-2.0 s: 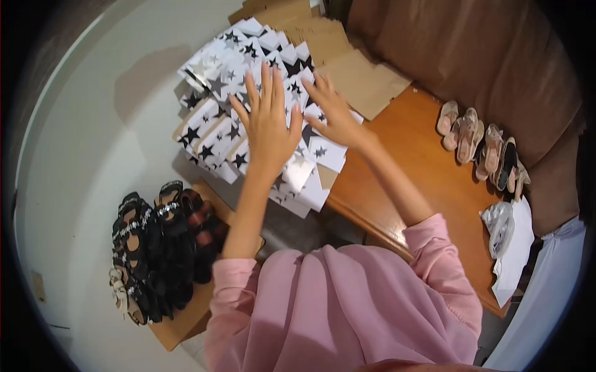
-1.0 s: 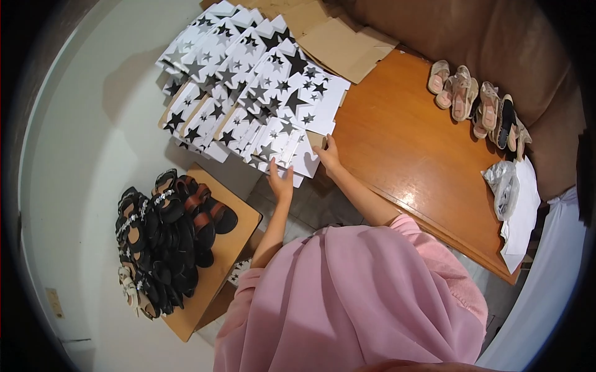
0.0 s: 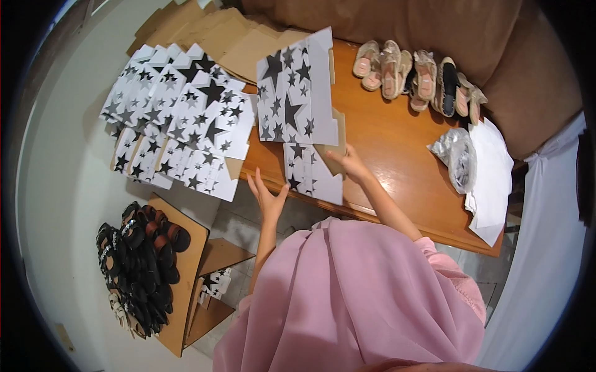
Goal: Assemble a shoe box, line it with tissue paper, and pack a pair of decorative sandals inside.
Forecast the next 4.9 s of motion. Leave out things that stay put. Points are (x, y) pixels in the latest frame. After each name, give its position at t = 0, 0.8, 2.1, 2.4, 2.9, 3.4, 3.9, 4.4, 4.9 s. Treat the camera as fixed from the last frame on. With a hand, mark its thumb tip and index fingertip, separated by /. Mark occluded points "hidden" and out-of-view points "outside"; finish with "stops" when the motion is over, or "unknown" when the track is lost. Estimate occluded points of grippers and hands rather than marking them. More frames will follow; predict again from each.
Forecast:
star-patterned shoe box: (300, 112) (394, 148) (369, 125) stops
left hand: (288, 187)/(256, 168) (364, 155)/(358, 137) (362, 143)/(359, 142) (368, 129)/(358, 131) (365, 127)/(363, 126) (317, 109)/(281, 95) (327, 120)/(325, 106) (341, 122)/(336, 103) (353, 116)/(344, 98)
right hand: (326, 153)/(325, 145) (435, 186)/(420, 160) (375, 99)/(375, 92) (376, 101)/(377, 91) (391, 126)/(388, 110) (390, 131)/(391, 108) (391, 125)/(399, 111) (390, 129)/(400, 107) unknown

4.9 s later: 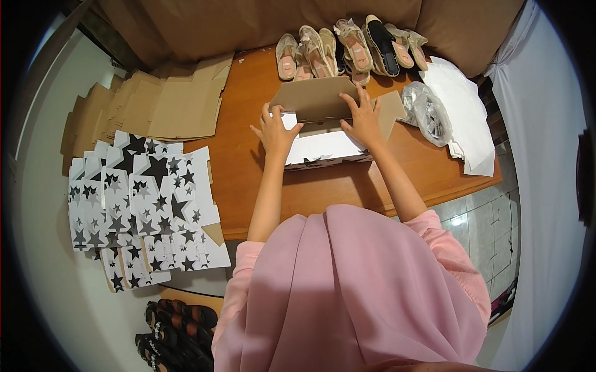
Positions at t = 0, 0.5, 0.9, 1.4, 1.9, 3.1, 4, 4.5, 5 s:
star-patterned shoe box: (320, 128) (327, 127) (329, 129) (322, 128) (320, 128) (324, 137) (322, 136) (324, 140) (340, 123)
left hand: (300, 126)/(282, 112) (302, 127)/(277, 104) (300, 129)/(276, 104) (300, 129)/(276, 104) (300, 130)/(278, 106) (281, 116)/(280, 117) (305, 136)/(274, 113) (296, 125)/(262, 112) (288, 145)/(263, 120)

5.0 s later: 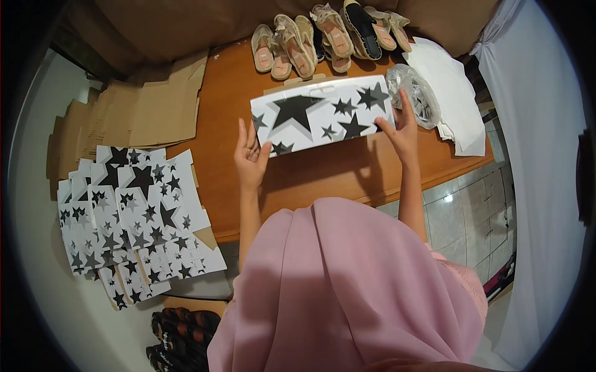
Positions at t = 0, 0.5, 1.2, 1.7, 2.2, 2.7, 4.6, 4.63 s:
star-patterned shoe box: (322, 113) (330, 126) (333, 119) stops
white tissue paper sheet: (451, 91) (451, 91) (451, 91) (451, 91) (452, 93) (451, 109) (337, 124) (337, 124)
left hand: (269, 142)/(241, 119) (295, 177)/(263, 158) (285, 165)/(267, 159) (409, 142)/(414, 139) (438, 143)/(437, 138) (445, 126)/(434, 96) (329, 146)/(326, 125) (330, 148)/(326, 126)
right hand: (377, 119)/(399, 91) (381, 149)/(409, 125) (400, 143)/(400, 133) (448, 141)/(449, 127) (457, 129)/(457, 129) (450, 142)/(447, 135) (356, 139)/(348, 123) (354, 142)/(346, 126)

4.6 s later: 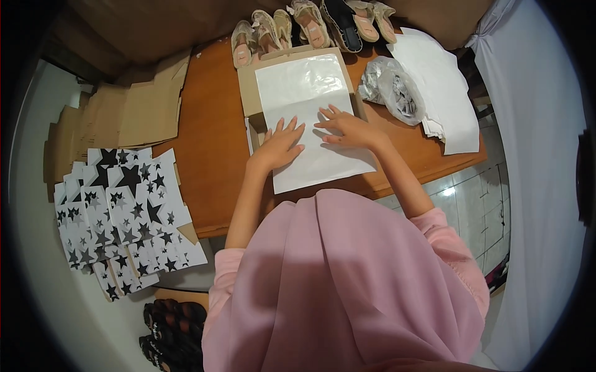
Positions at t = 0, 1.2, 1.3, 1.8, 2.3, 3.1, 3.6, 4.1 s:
star-patterned shoe box: (253, 107) (253, 107) (253, 107) (302, 113) (288, 120) (204, 148) (211, 145) (211, 145)
white tissue paper sheet: (310, 122) (308, 135) (310, 134) (309, 137) (297, 141) (221, 155) (225, 150) (225, 150)
beige decorative sandal: (266, 32) (266, 32) (266, 32) (266, 32) (266, 32) (266, 32) (266, 32) (270, 43)
left hand: (302, 147)/(300, 124) (303, 165)/(300, 149) (310, 158)/(298, 157) (297, 169)/(294, 173) (284, 176)/(277, 181) (218, 192)/(216, 180) (291, 89)/(274, 75) (294, 65)/(268, 70)
right hand: (328, 140)/(320, 124) (328, 156)/(319, 135) (324, 156)/(323, 143) (333, 158)/(330, 158) (328, 165)/(323, 161) (248, 161)/(242, 156) (305, 62)/(304, 43) (310, 55)/(315, 29)

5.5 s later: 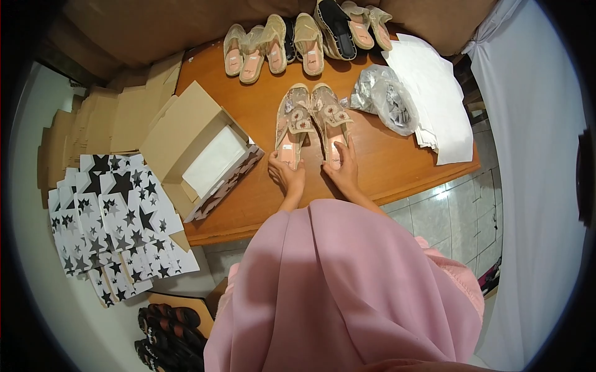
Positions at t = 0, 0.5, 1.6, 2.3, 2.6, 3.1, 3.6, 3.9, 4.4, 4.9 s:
beige decorative sandal: (331, 124) (332, 133) (330, 137) stops
left hand: (301, 162)/(276, 153) (306, 157)/(293, 147) (335, 155)/(334, 153) (333, 149)/(329, 132) (332, 149)/(327, 132) (331, 147)/(327, 130) (331, 147)/(327, 130) (331, 148)/(325, 130) (330, 146)/(327, 130) (320, 137)/(327, 137)
right hand: (327, 164)/(337, 145) (343, 145)/(357, 127) (336, 156)/(343, 136) (336, 150)/(326, 134) (335, 146)/(325, 132) (352, 135)/(349, 116) (348, 124)/(346, 106) (346, 120)/(345, 102) (344, 120)/(351, 105) (345, 149)/(348, 129)

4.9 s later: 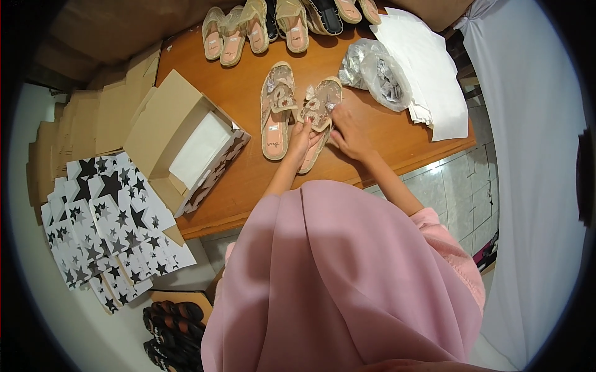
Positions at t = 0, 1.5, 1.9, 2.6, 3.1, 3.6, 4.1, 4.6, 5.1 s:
left hand: (308, 116)/(315, 115) (321, 152)/(323, 132) (317, 153)/(312, 132) (315, 166)/(298, 143) (314, 163)/(300, 146) (315, 165)/(300, 146) (317, 163)/(301, 147) (325, 158)/(318, 123) (326, 168)/(311, 120)
right hand: (334, 128)/(337, 106) (309, 117)/(307, 105) (322, 122)/(317, 101) (315, 161)/(305, 140) (317, 152)/(315, 131) (315, 165)/(306, 146) (330, 140)/(327, 127) (322, 150)/(322, 130) (325, 168)/(317, 148)

